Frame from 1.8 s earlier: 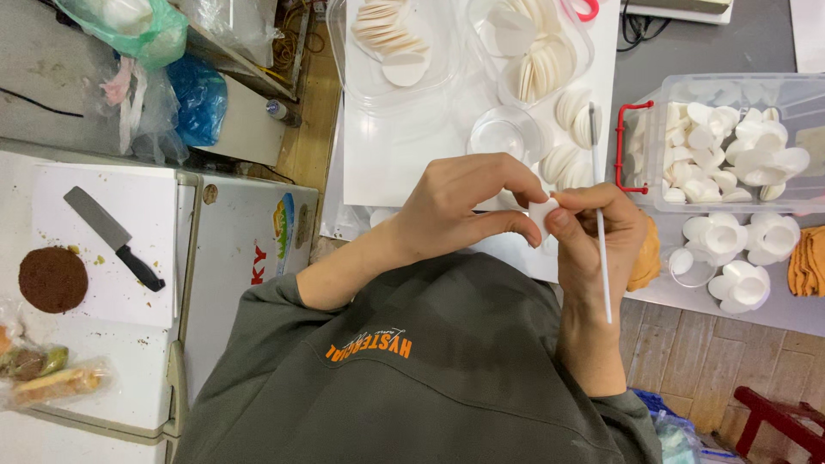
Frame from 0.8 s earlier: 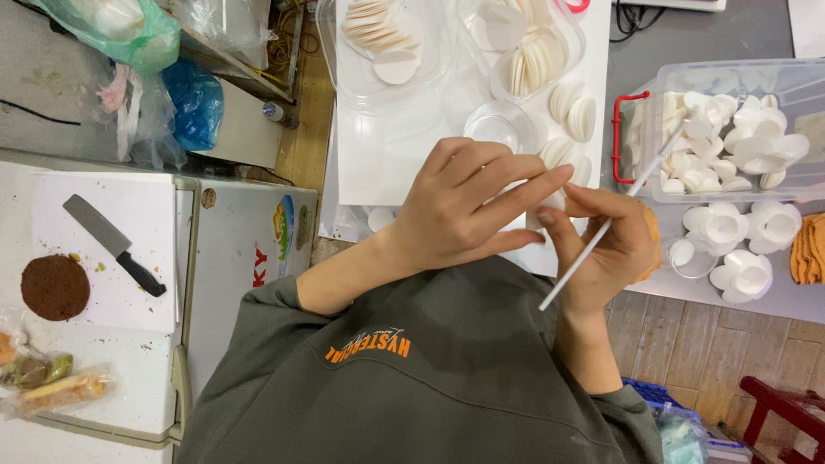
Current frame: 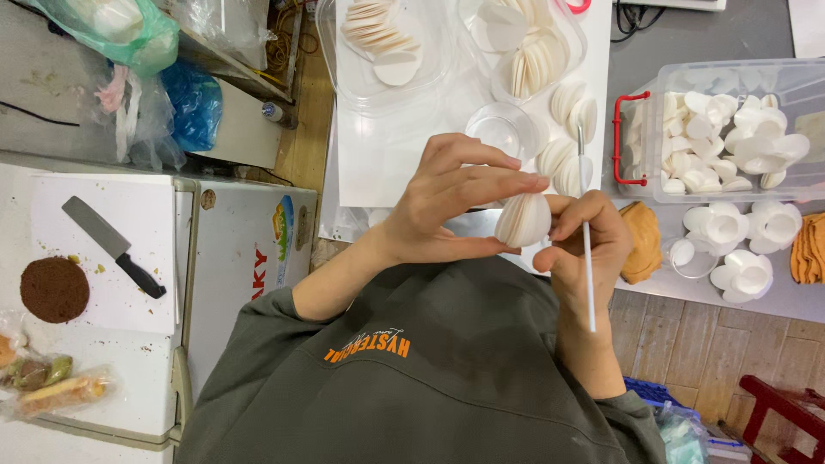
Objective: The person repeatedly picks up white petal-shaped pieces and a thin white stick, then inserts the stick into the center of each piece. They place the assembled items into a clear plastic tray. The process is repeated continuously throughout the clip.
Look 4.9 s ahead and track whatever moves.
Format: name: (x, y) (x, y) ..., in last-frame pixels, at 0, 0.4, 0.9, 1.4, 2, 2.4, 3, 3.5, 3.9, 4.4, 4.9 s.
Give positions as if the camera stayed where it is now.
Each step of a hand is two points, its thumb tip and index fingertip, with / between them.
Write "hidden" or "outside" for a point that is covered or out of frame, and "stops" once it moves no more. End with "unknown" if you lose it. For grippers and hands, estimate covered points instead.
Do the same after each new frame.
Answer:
thin white brush: (585, 228) (614, 243) (698, 95) (664, 72) (706, 256) (712, 265) (698, 266) (680, 261) (673, 258) (669, 260) (573, 247)
fanned stack of white petals: (523, 220) (478, 205) (650, 79) (578, 33) stops
left hand: (512, 249)/(527, 182) (473, 236)/(476, 156) (423, 383)/(369, 336) (399, 383)/(399, 332) (381, 82)/(387, 71) (380, 83)/(387, 74) (389, 90)/(388, 85) (384, 84)/(389, 83) (384, 85)/(391, 82) (390, 86)/(383, 88) (475, 198)/(465, 189)
right hand: (550, 262)/(565, 235) (571, 249)/(585, 233) (629, 90)/(672, 95) (630, 60)/(633, 65) (707, 233)/(706, 223) (718, 256)/(705, 228) (704, 249)/(681, 227) (687, 240)/(661, 225) (676, 237)/(655, 223) (670, 238)/(652, 224) (537, 232)/(545, 199)

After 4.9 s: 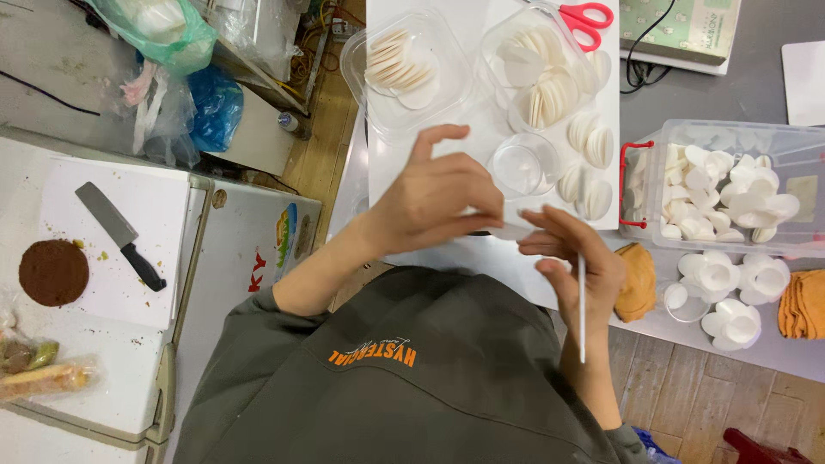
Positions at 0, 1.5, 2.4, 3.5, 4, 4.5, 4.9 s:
thin white brush: (581, 268) (652, 270) (611, 265) (629, 286) (621, 316) (687, 280) (593, 151)
white petal piece: hidden (602, 238) (559, 242) (561, 259) (562, 282) (462, 200) (449, 206)
white petal piece: hidden (544, 201) (566, 236) (570, 255) (570, 277) (470, 196) (451, 202)
left hand: (495, 213)/(487, 203) (538, 193)/(535, 183) (557, 224)/(585, 202) (546, 271)/(576, 240) (540, 303)/(566, 260) (449, 215)/(464, 187) (424, 217)/(437, 201)
right hand: (549, 251)/(558, 222) (614, 236)/(612, 233) (582, 268)/(578, 239) (578, 263)/(592, 250) (532, 284)/(563, 291) (601, 212)/(607, 205) (539, 155)/(560, 165)

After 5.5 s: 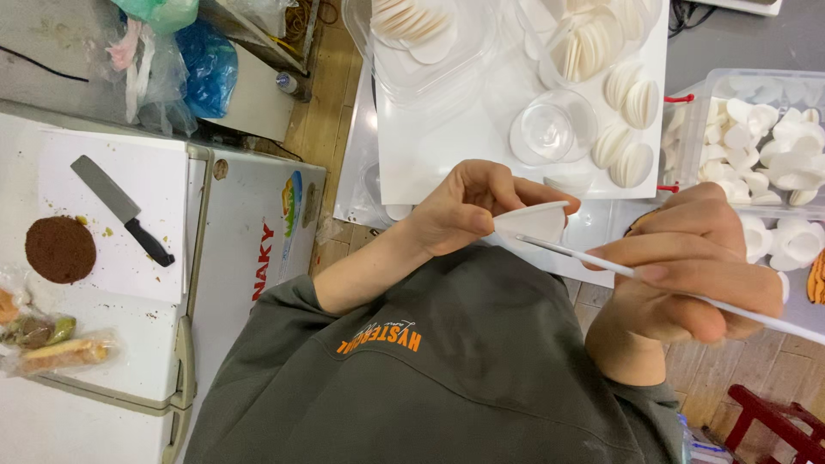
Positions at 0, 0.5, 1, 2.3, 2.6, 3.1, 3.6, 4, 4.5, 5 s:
thin white brush: (670, 284) (698, 275) (607, 127) (621, 233) (589, 213) (569, 225) (602, 225) (621, 235) (625, 241) (657, 232)
white petal piece: (531, 224) (534, 219) (486, 159) hidden (542, 239) (537, 257) (555, 236) (573, 245) (574, 250) (595, 229)
left hand: (488, 223)/(508, 215) (496, 220)/(504, 214) (461, 185)/(485, 116) (486, 173)/(554, 129) (509, 240)/(557, 209) (506, 278)/(540, 222) (510, 24)/(506, 14) outside outside (542, 27)/(533, 22)
right hand: (696, 339)/(673, 270) (682, 307)/(665, 244) (574, 129)/(585, 131) (617, 245)/(587, 197) (579, 241)/(567, 206) (554, 255)/(552, 242) (569, 247)/(573, 232) (588, 258)/(589, 241) (592, 263)/(591, 245) (604, 238)/(616, 226)

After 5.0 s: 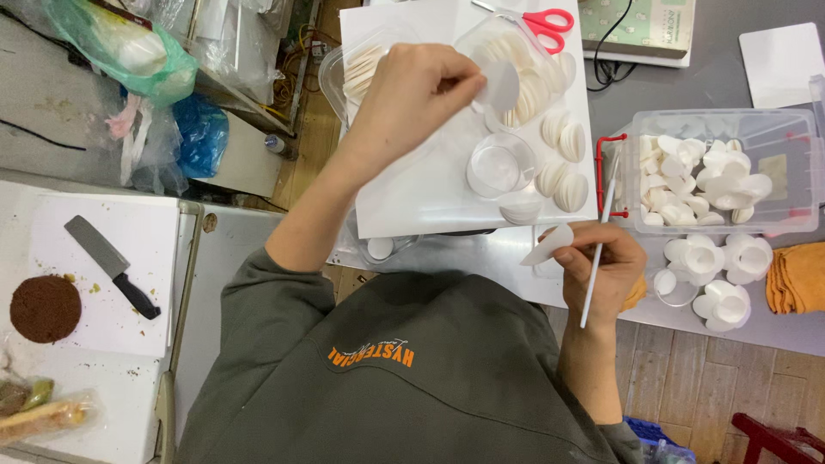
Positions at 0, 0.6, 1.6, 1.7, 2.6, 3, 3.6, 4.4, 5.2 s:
thin white brush: (599, 242) (595, 223) (583, 218) (582, 218) (601, 258) (538, 247) (534, 236) (552, 237) (600, 258)
white petal piece: (548, 245) (517, 211) (510, 212) (509, 212) (502, 254) (458, 259) (398, 202) (408, 194) (408, 194)
white petal piece: (498, 86) (518, 205) (511, 206) (511, 206) (502, 250) (456, 258) hidden hidden hidden
white petal piece: hidden (389, 103) (389, 103) (389, 103) (389, 103) (389, 103) (389, 103) (446, 171) (542, 237)
left hand: (477, 80)/(471, 78) (496, 211)/(479, 209) (486, 215)/(477, 213) (488, 216)/(478, 213) (495, 251)/(479, 204) (460, 261)/(449, 231) (394, 188)/(392, 177) (420, 166)/(404, 158) (484, 65)/(475, 64)
right hand: (556, 251)/(566, 241) (525, 219)/(555, 220) (515, 219)/(543, 219) (514, 219)/(541, 219) (500, 256)/(534, 252) (474, 257)/(484, 248) (490, 253)/(490, 224) (503, 236)/(516, 209) (561, 240)/(566, 229)

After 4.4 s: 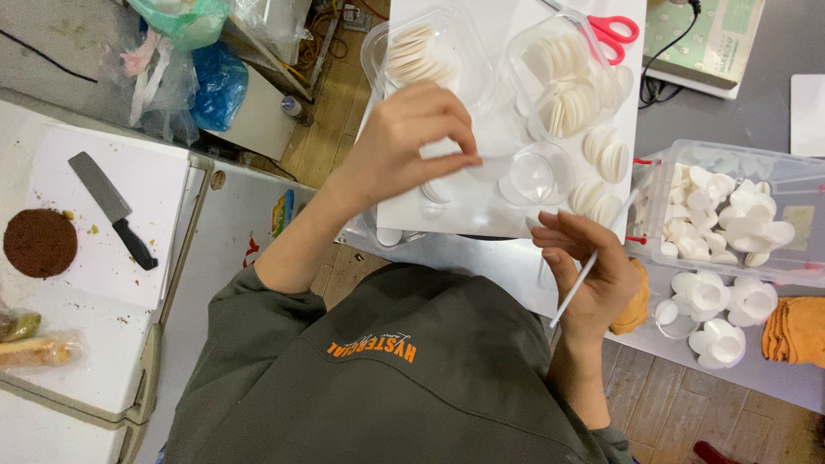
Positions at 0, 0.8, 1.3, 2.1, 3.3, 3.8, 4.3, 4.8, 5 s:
thin white brush: (597, 253) (638, 280) (631, 276) (628, 273) (629, 264) (646, 265) (638, 261) stops
white petal piece: (490, 168) (572, 249) (566, 246) (563, 244) (573, 225) (588, 235) (566, 241) (574, 248) (579, 246)
white petal piece: hidden hidden hidden hidden (551, 154) (561, 208) (583, 235) (587, 244) (594, 242)
left hand: (474, 159)/(460, 149) (545, 63)/(537, 60) (537, 73)/(531, 68) (545, 73)/(542, 59) (540, 132)/(559, 121) (551, 198)/(554, 188) (574, 231)/(584, 211) (590, 244)/(632, 209) (589, 237)/(630, 205)
right hand: (546, 244)/(562, 218) (600, 257)/(607, 246) (592, 255)/(598, 246) (591, 255)/(596, 242) (598, 234)/(597, 222) (613, 247)/(610, 237) (587, 245)/(598, 241) (594, 272)/(599, 251) (592, 266)/(599, 252)

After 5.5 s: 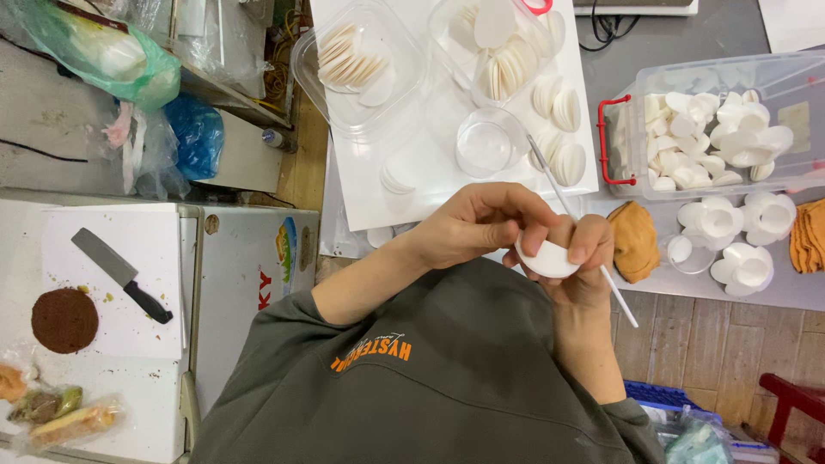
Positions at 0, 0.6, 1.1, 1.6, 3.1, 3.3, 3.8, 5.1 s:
thin white brush: (581, 231) (611, 230) (622, 266) (627, 280) (582, 257) (580, 258) (504, 224) (593, 282)
white petal piece: (547, 258) (545, 237) (532, 237) (542, 248) (474, 222) (474, 223) (363, 171) (462, 243)
white petal piece: (547, 258) (545, 237) (532, 237) (542, 248) (474, 217) (475, 218) (363, 171) (461, 239)
left hand: (514, 230)/(550, 219) (520, 257)/(544, 223) (507, 266)/(518, 213) (510, 276)/(529, 232) (432, 203)/(476, 213) (431, 202)/(477, 209) (329, 175)/(367, 160) (431, 259)/(454, 227)
right hand: (603, 264)/(571, 251) (561, 235)/(572, 226) (512, 254)/(547, 246) (508, 262)/(539, 255) (594, 297)/(539, 240) (573, 291)/(537, 240) (478, 262)/(464, 211) (487, 266)/(480, 264)

